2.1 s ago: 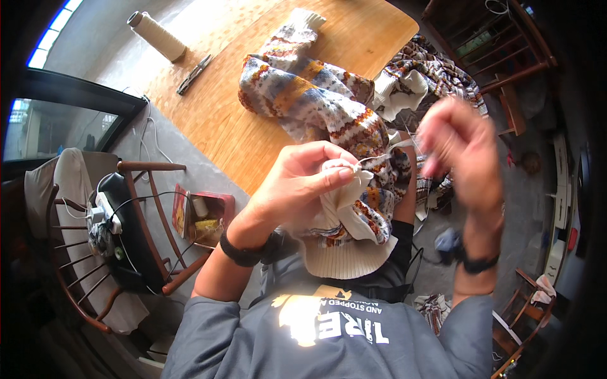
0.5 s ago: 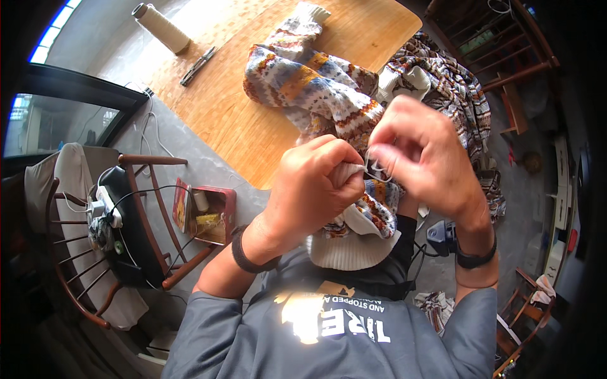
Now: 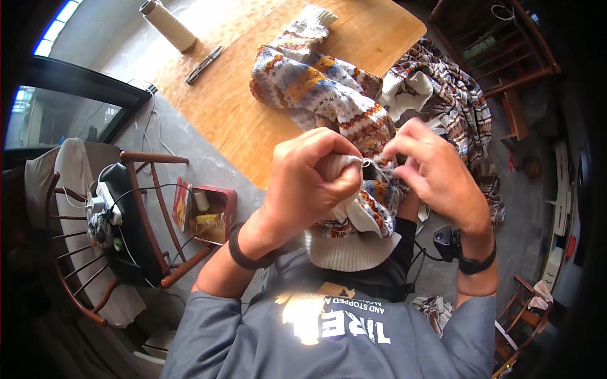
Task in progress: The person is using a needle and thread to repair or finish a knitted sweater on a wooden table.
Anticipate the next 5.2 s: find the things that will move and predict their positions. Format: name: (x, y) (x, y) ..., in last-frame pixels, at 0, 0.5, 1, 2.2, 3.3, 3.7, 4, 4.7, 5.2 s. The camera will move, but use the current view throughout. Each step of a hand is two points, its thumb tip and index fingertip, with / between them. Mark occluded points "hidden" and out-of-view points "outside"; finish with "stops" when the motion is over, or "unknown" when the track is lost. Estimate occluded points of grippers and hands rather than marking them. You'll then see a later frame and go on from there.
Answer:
needle with white thread: (384, 168) (395, 145) (556, 254) (364, 162) (378, 174) (374, 173) (376, 175) (390, 177) (381, 181)
left hand: (352, 163)/(349, 153) (349, 164)/(347, 153) (342, 158)/(340, 150) (352, 167)/(356, 156) (369, 178)/(366, 173) (371, 176)/(364, 174) (368, 181)/(363, 176) (368, 186)/(368, 180) (368, 184)/(368, 173)
right hand: (406, 164)/(397, 154) (419, 127)/(418, 118) unknown

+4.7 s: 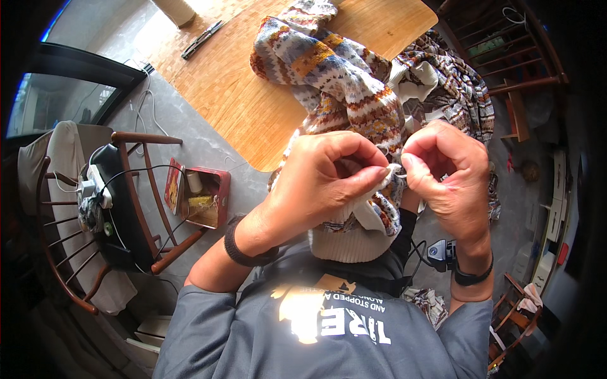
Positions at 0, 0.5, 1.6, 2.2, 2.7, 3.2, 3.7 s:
needle with white thread: (400, 165) (391, 168) (384, 169) (386, 170) stops
right hand: (409, 154)/(411, 155) (406, 170)/(404, 162) (402, 174)/(396, 166) (402, 174)/(404, 171) (403, 177)/(404, 175) unknown

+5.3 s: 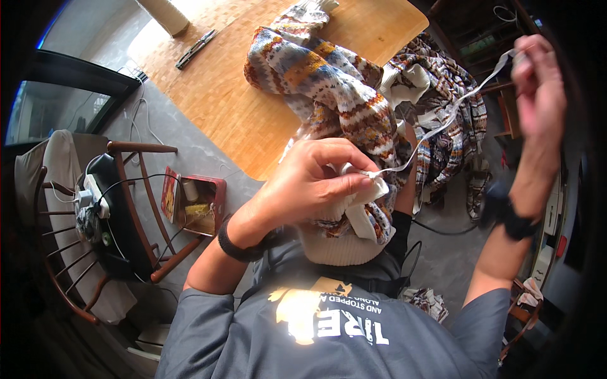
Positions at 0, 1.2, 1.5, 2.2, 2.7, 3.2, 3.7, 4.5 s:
needle with white thread: hidden (361, 157) (357, 159) (356, 177) (348, 191) (343, 188) (331, 191) (332, 194)
left hand: (360, 179)/(358, 175) (347, 163)/(344, 150) (351, 183)/(345, 161) (347, 184)/(344, 175) (338, 191)/(335, 183) (328, 190)/(327, 184) (321, 187)/(316, 185) (320, 192)/(317, 192)

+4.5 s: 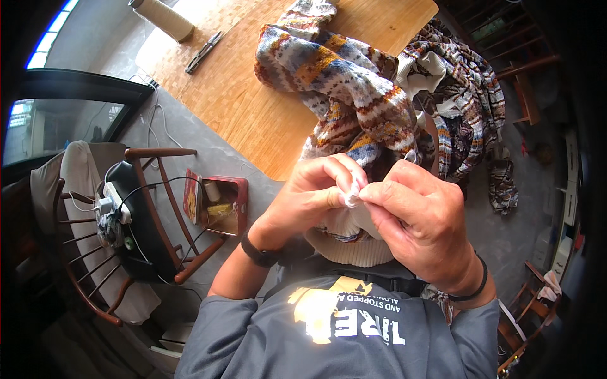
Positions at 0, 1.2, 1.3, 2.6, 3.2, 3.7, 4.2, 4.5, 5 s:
needle with white thread: (359, 194) (363, 194) (363, 194) hidden (385, 181) (390, 188) (388, 191) (388, 189) (394, 194)
left hand: (347, 192)/(344, 192) (355, 197)/(352, 194) (355, 197)/(352, 194) (369, 191)/(369, 181) (365, 197)/(367, 189) (372, 197)/(374, 187) (375, 197)/(375, 187) stops

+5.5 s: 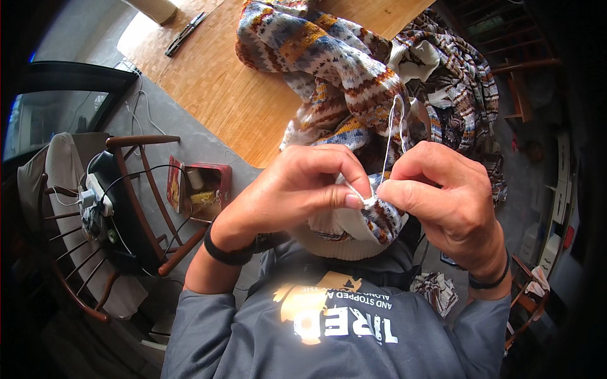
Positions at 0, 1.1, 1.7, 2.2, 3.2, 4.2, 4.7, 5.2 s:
patterned knitted sweater: (349, 104) (348, 103) (357, 115) (364, 114) (361, 109) (356, 105) stops
needle with white thread: (377, 193) (348, 214) (235, 293) (232, 303) (400, 163) (387, 157) stops
left hand: (363, 199)/(358, 196) (362, 173)/(365, 168) (363, 166)/(363, 161) (366, 161)/(367, 153) (376, 159)/(375, 154) (369, 159)/(373, 155) (375, 155)/(376, 158) (378, 157)/(377, 159)
right hand: (406, 196)/(394, 186) (359, 227)/(347, 235) (170, 344)/(179, 334) (155, 353)/(161, 350) (420, 163)/(419, 152) (407, 162)/(403, 154) stops

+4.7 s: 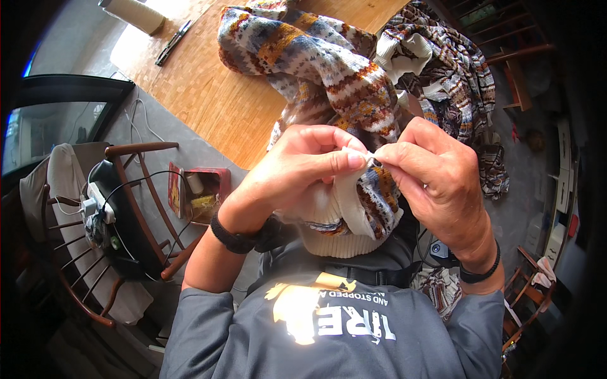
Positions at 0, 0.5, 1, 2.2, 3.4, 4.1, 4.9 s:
left hand: (362, 151)/(364, 154) (364, 153)/(365, 155) (365, 157)/(366, 156) (363, 162)/(368, 157) (361, 164)/(367, 161) (366, 158)/(367, 161) (367, 162)/(369, 164)

